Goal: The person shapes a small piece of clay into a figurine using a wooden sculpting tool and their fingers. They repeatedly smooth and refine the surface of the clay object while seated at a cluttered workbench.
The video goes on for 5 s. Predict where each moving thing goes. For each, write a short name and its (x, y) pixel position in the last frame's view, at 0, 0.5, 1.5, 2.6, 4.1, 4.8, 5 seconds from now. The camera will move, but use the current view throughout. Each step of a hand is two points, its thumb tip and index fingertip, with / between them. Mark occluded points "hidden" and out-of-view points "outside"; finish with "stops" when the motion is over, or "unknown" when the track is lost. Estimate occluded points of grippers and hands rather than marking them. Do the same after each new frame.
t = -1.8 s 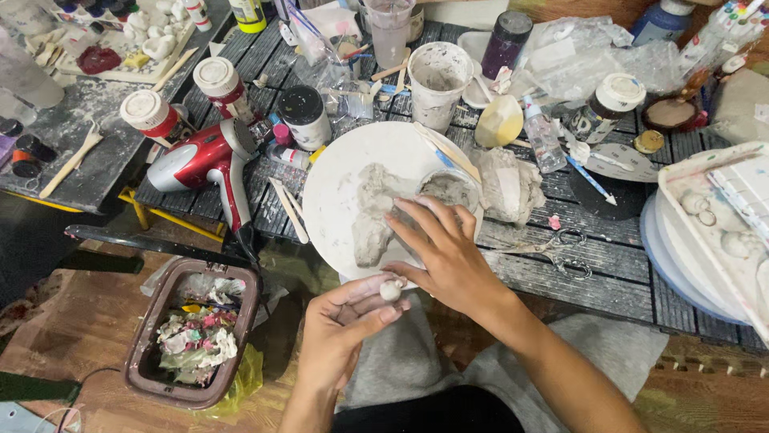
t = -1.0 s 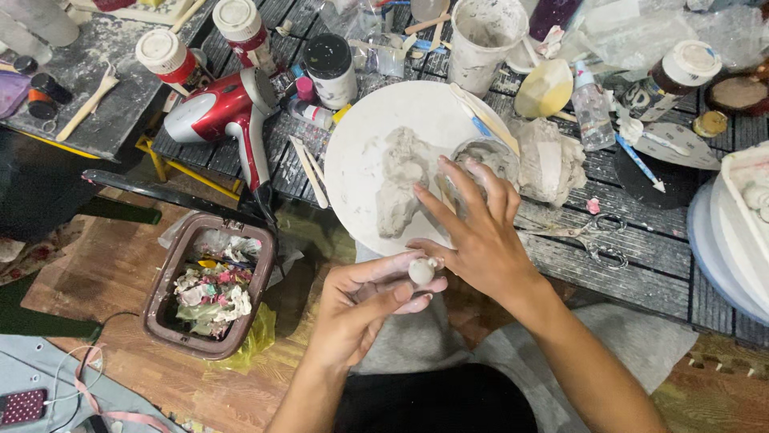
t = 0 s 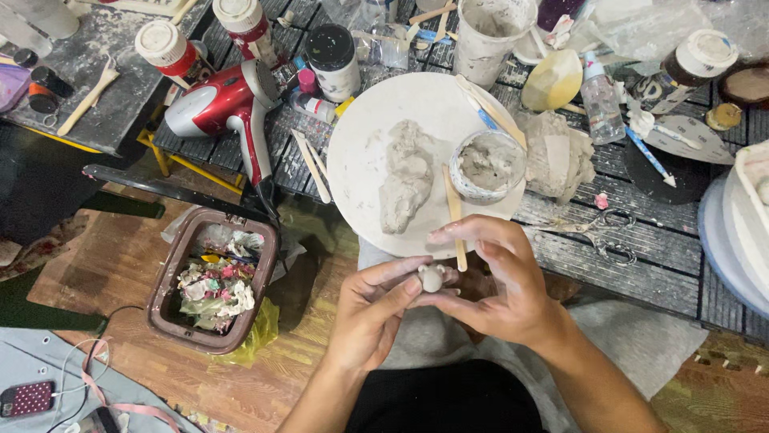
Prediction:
small gray clay figurine: (431, 278) (432, 284) (411, 271) (379, 256) (402, 260) (406, 263) (407, 264)
left hand: (414, 284)/(428, 260) (428, 295)/(433, 273) (415, 289)/(415, 264) (385, 267)/(381, 244) (406, 286)/(404, 245) (407, 292)/(406, 248) (406, 293)/(407, 251)
right hand: (424, 298)/(483, 239) (430, 296)/(488, 237) (427, 302)/(455, 219) (424, 225)/(424, 192) (416, 200)/(420, 191) stops

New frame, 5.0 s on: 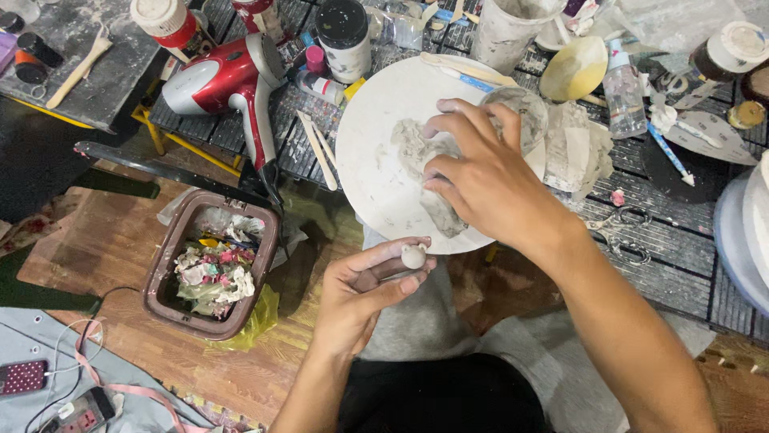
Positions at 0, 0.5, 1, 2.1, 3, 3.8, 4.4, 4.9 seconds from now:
small gray clay figurine: (413, 256) (412, 258) (413, 255) (411, 248) (419, 258) (434, 273) (451, 277) (450, 280)
tiny pinch of gray clay: hidden hidden hidden hidden (483, 218) (515, 255) (472, 295) (471, 291)
left hand: (412, 286)/(414, 242) (410, 285)/(412, 242) (410, 280)/(415, 241) (411, 271)/(412, 233) (417, 271)/(419, 243) (430, 289)/(435, 259) (438, 287)/(448, 258) (438, 291)/(447, 262)
right hand: (430, 192)/(434, 182) (432, 191)/(440, 178) (437, 181)/(441, 170) (435, 195)/(441, 178) (498, 214)/(494, 207) (528, 254)/(505, 251) (472, 309)/(488, 276) (468, 299)/(504, 247)

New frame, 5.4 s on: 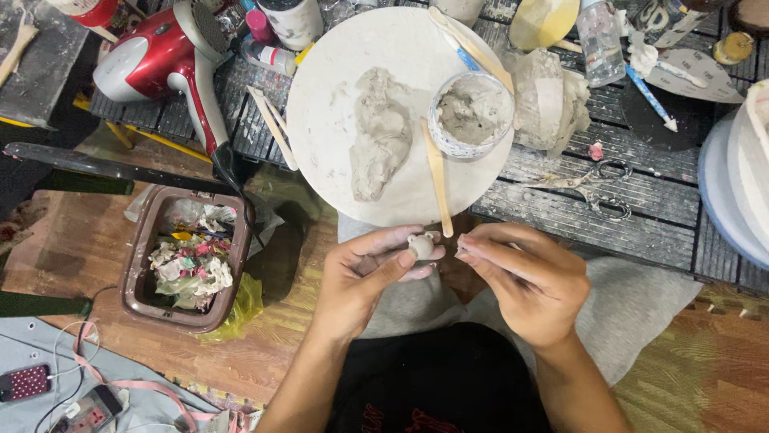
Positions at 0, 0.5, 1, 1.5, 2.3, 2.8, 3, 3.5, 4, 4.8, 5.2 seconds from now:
small gray clay figurine: (421, 245) (422, 245) (436, 240) (437, 232) (435, 234) (432, 240) (433, 239) (406, 223) (386, 218) (386, 210) (400, 217)
tiny pinch of gray clay: (461, 250) (468, 262) (479, 268) (480, 259) (479, 257) (475, 251) (469, 260) (457, 230) (450, 243) (428, 228) (424, 230)
left hand: (408, 255)/(418, 229) (411, 255)/(422, 228) (425, 248)/(437, 224) (426, 242)/(437, 216) (423, 246)/(435, 220) (420, 251)/(431, 225) (420, 252)/(431, 224) (398, 237)/(393, 198) (375, 231)/(372, 200) (380, 226)/(380, 202) (397, 236)/(392, 207)
right hand: (466, 251)/(473, 236) (475, 267)/(482, 257) (483, 271)/(493, 259) (478, 264)/(487, 250) (489, 260)/(489, 247) (475, 270)/(481, 239) (478, 263)/(481, 245) (461, 232)/(467, 218) (463, 247)/(465, 232) (438, 236)/(440, 223) (432, 232)/(443, 221)

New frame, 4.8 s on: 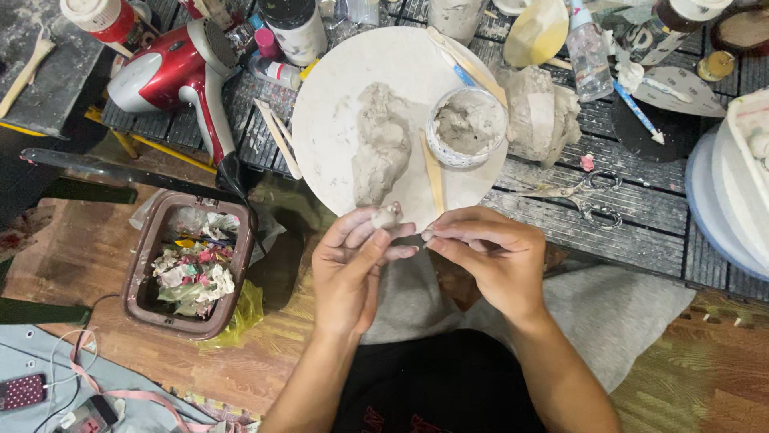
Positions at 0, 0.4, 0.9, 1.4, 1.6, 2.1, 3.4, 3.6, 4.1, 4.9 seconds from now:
small gray clay figurine: (386, 218) (400, 224) (403, 218) (367, 212) (348, 211) (349, 210) (452, 246) (445, 245) (461, 276) (483, 284)
tiny pinch of gray clay: (427, 236) (423, 237) (418, 228) (423, 210) hidden hidden hidden hidden (514, 281) (493, 277)
left hand: (380, 233)/(380, 210) (396, 243)/(392, 215) (408, 239)/(393, 215) (371, 229)/(355, 211) (351, 228)/(338, 209) (352, 228)/(339, 210) (446, 261)/(447, 241) (440, 258)/(441, 238) (457, 291)/(453, 268) (481, 301)/(474, 274)
right hand: (437, 243)/(438, 231) (431, 239)/(442, 229) (425, 239)/(435, 224) (426, 209)/(428, 194) (409, 164)/(402, 151) (388, 172)/(394, 147) (521, 275)/(515, 269) (533, 278)/(515, 291) (514, 284)/(508, 269) (501, 269)/(506, 256)

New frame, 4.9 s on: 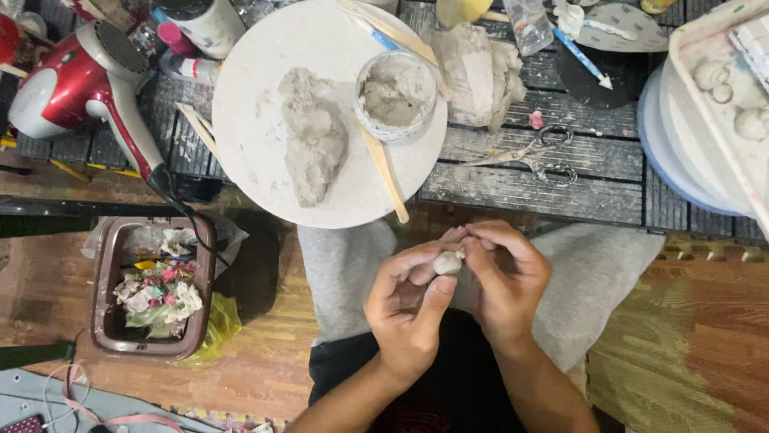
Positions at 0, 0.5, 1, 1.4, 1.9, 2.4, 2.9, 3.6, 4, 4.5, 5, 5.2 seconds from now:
small gray clay figurine: (447, 262) (446, 250) (444, 256) (431, 252) (429, 243) (420, 243) (435, 255) (440, 257) stops
tiny pinch of gray clay: (461, 251) (466, 235) (467, 235) (461, 243) (464, 262) (480, 232) (479, 260) (480, 279) (484, 282) (482, 291) (488, 280) (476, 284)
left hand: (448, 279)/(436, 253) (443, 267)/(433, 243) (444, 271)/(431, 248) (430, 267)/(424, 245) (422, 257)/(424, 237) (413, 256)/(418, 237) (430, 271)/(434, 239) (428, 271)/(438, 244) stops
right hand: (469, 242)/(472, 228) (478, 234)/(474, 222) (472, 237)/(482, 226) (458, 247)/(473, 233) (459, 269)/(470, 254) (482, 237)/(489, 224) (481, 266)/(491, 250) (487, 282)/(497, 270) (490, 284)/(498, 271) (493, 293)/(504, 274) (488, 296)/(497, 273) (478, 294)/(490, 272)

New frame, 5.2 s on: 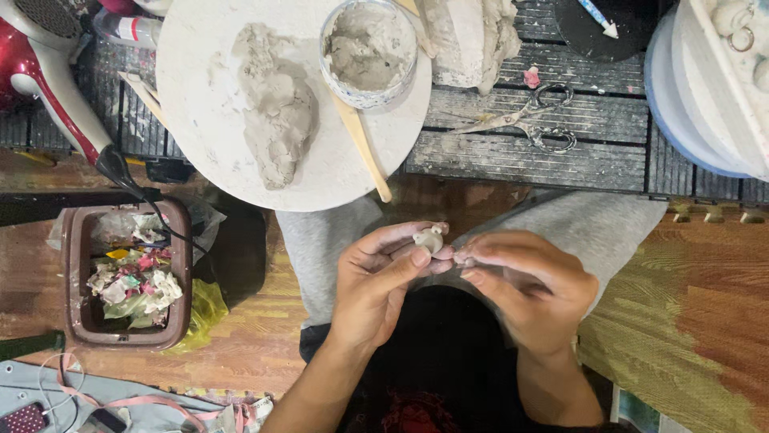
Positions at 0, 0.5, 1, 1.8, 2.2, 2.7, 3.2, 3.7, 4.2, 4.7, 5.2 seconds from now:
small gray clay figurine: (429, 239) (437, 251) (446, 259) (446, 267) (442, 266) (440, 260) (442, 265) (447, 272) (449, 274) (447, 277) (433, 261)
left hand: (419, 252)/(427, 224) (429, 272)/(431, 236) (430, 275)/(441, 245) (432, 285)/(431, 261) (423, 277)/(433, 251) (430, 276)/(431, 246) (433, 281)/(436, 253) (434, 284)/(440, 258) (431, 284)/(436, 267) (427, 277)/(441, 260) (425, 273)/(431, 248)
right hand: (470, 271)/(482, 248) (451, 272)/(470, 261) (443, 283)/(468, 276) (450, 280)/(481, 274) (433, 309)/(454, 281) (449, 331)/(456, 284) (442, 299)/(451, 285) (447, 295)/(462, 284) (445, 297)/(463, 284) (457, 299)/(473, 274) (498, 229)/(489, 223)

